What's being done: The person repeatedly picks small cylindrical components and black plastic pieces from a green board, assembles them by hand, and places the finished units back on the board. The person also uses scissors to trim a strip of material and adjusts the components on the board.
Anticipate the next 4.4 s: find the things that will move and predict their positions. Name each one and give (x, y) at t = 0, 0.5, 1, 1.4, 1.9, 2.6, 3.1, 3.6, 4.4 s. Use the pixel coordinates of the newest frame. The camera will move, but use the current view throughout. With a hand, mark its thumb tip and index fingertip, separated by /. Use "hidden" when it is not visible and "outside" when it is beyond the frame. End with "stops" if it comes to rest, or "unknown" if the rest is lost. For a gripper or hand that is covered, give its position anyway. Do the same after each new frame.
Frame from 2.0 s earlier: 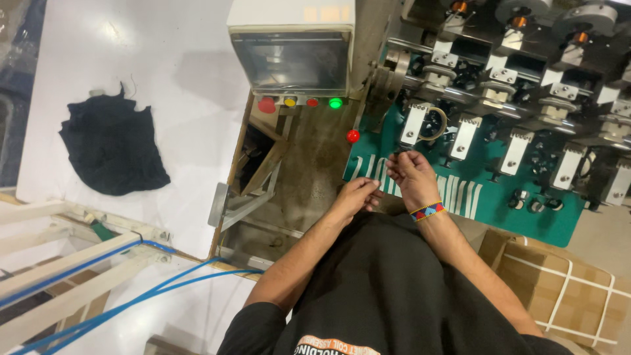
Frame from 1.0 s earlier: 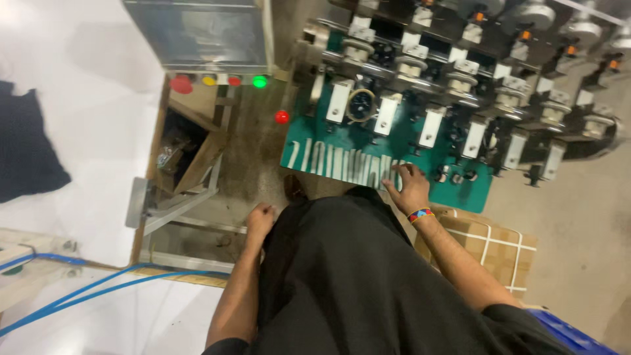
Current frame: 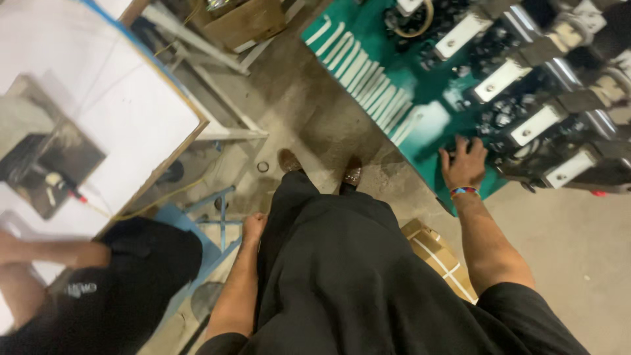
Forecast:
bunch of small taped coils: (459, 150) (456, 142) (198, 166) (42, 106) (42, 106) hidden hidden hidden hidden
roll of masking tape: (414, 17) (414, 17) (414, 17) (414, 17) (414, 17) (414, 17) (419, 20) (404, 113) (476, 159)
left hand: (271, 205)/(269, 209) (257, 235)/(258, 234) (226, 228)/(228, 228) (217, 231)/(219, 231) (251, 189)/(251, 188) (347, 114)/(346, 113) (413, 46)/outside (387, 123)/(401, 112) (316, 2)/(320, 9)
right hand: (441, 150)/(457, 135) (447, 123)/(460, 123) (224, 165)/(220, 153) (133, 147)/(111, 129) (366, 218)/(374, 223) (387, 204)/(388, 206) (393, 182)/(395, 183) (397, 134)/(411, 121) (462, 184)/(482, 190)

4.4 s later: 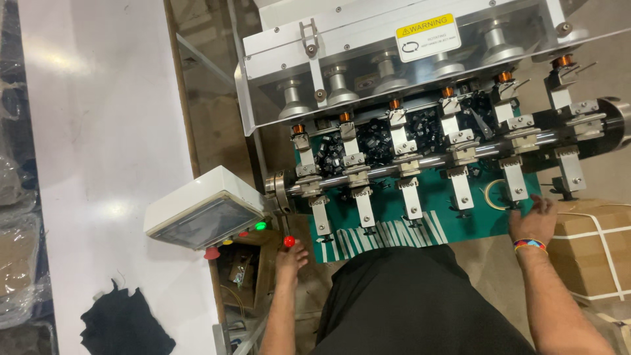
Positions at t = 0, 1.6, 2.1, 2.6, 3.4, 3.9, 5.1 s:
roll of masking tape: (499, 194) (499, 194) (499, 194) (499, 194) (464, 223) (476, 270) (464, 272)
short lever with red ball knob: (289, 242) (281, 228) (292, 234) (287, 239) stops
left hand: (295, 239)/(299, 235) (279, 214)/(290, 224) (262, 219)/(280, 211) (251, 227)/(272, 214) (415, 239)/(408, 235) (465, 272)/(456, 260) (451, 265)/(440, 256)

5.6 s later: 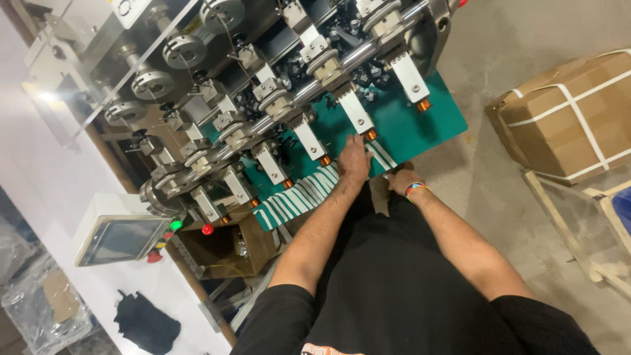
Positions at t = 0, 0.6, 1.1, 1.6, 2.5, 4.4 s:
roll of masking tape: (392, 177) (390, 183) (386, 201) (382, 187) (378, 187) hidden
left hand: (373, 153)/(363, 134) (370, 148)/(361, 142) (379, 190)/(371, 187) (357, 156)/(347, 145) (358, 162)/(348, 151) (312, 226)/(316, 222)
right hand: (382, 176)/(389, 187) (386, 172)/(381, 184) (377, 205)/(378, 198) (375, 181)/(379, 193) (370, 169)/(376, 188) (392, 135)/(390, 118)

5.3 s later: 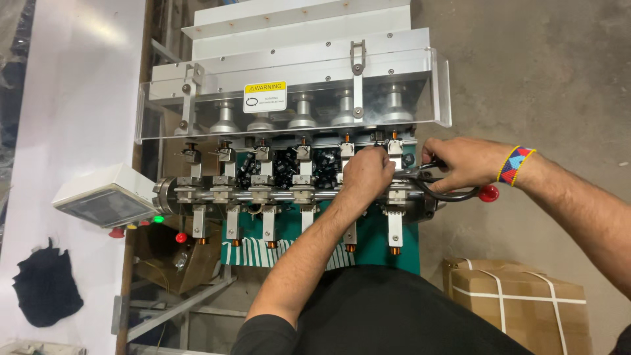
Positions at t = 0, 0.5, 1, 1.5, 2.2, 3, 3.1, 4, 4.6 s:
black-handled scissors: (432, 180) (469, 201) (414, 185) (396, 202) (340, 187) (365, 229) (362, 229) (302, 215) (260, 189)
left hand: (394, 161)/(385, 162) (401, 164)/(397, 162) (344, 150)/(337, 157) (341, 151)/(337, 154) (306, 163)/(296, 169) (321, 166)/(321, 164) (326, 161)/(325, 159) (274, 164)/(274, 163) (229, 164)/(226, 167)
right hand: (430, 190)/(430, 161) (480, 213)/(476, 189) (420, 207)/(425, 170) (404, 220)/(399, 193) (344, 205)/(344, 169) (373, 245)/(366, 214) (370, 244)/(363, 214) (309, 227)/(306, 199) (262, 205)/(269, 174)

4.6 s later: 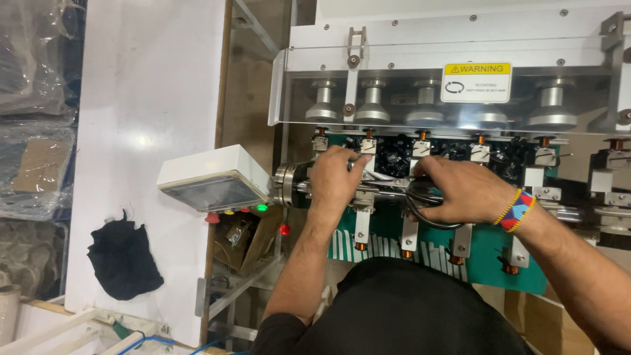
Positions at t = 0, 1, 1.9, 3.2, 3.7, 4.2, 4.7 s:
black-handled scissors: (408, 190) (380, 196) (456, 300) hidden hidden hidden hidden
small copper coil on black bobbin: (576, 279) (576, 279) (576, 279) (576, 279) (575, 280) (453, 353) (410, 326)
left hand: (364, 155)/(356, 158) (324, 148)/(318, 153) (340, 154)/(338, 153) (524, 265)/(511, 264) (522, 282)/(512, 287) (432, 329)/(448, 309) (403, 295)/(413, 277)
right hand: (416, 212)/(419, 172) (388, 217)/(389, 175) (457, 303)/(454, 295) (518, 297)/(517, 288) (538, 239)/(522, 247) (443, 292)/(441, 319) (418, 317)/(412, 315)

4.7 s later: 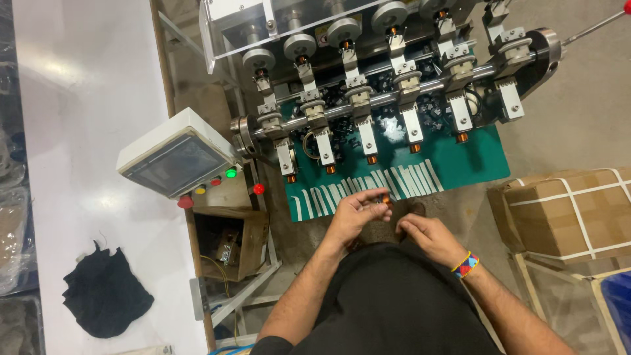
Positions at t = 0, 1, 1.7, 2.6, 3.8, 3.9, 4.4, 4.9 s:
small copper coil on black bobbin: (385, 199) (398, 205) (423, 186) (397, 210) hidden hidden (473, 159) (473, 159)
small copper coil on black bobbin: (461, 137) (461, 137) (461, 137) (461, 137) (461, 137) (461, 137) (448, 182) (395, 187)
strip of masking tape: (434, 176) (427, 177) (432, 212) (399, 210) hidden hidden hidden hidden
left hand: (382, 205)/(386, 189) (398, 215)/(388, 201) (420, 201)/(423, 183) (394, 222)/(393, 181) (428, 155)/(421, 154) (413, 160)/(409, 165) (431, 190)/(432, 175) (396, 196)/(393, 177)
right hand: (402, 220)/(398, 225) (423, 163)/(420, 159) (425, 194)/(421, 182) (408, 207)/(404, 200) (461, 172)/(460, 162) (455, 172)/(451, 161) (438, 179)/(440, 198) (417, 196)/(409, 220)

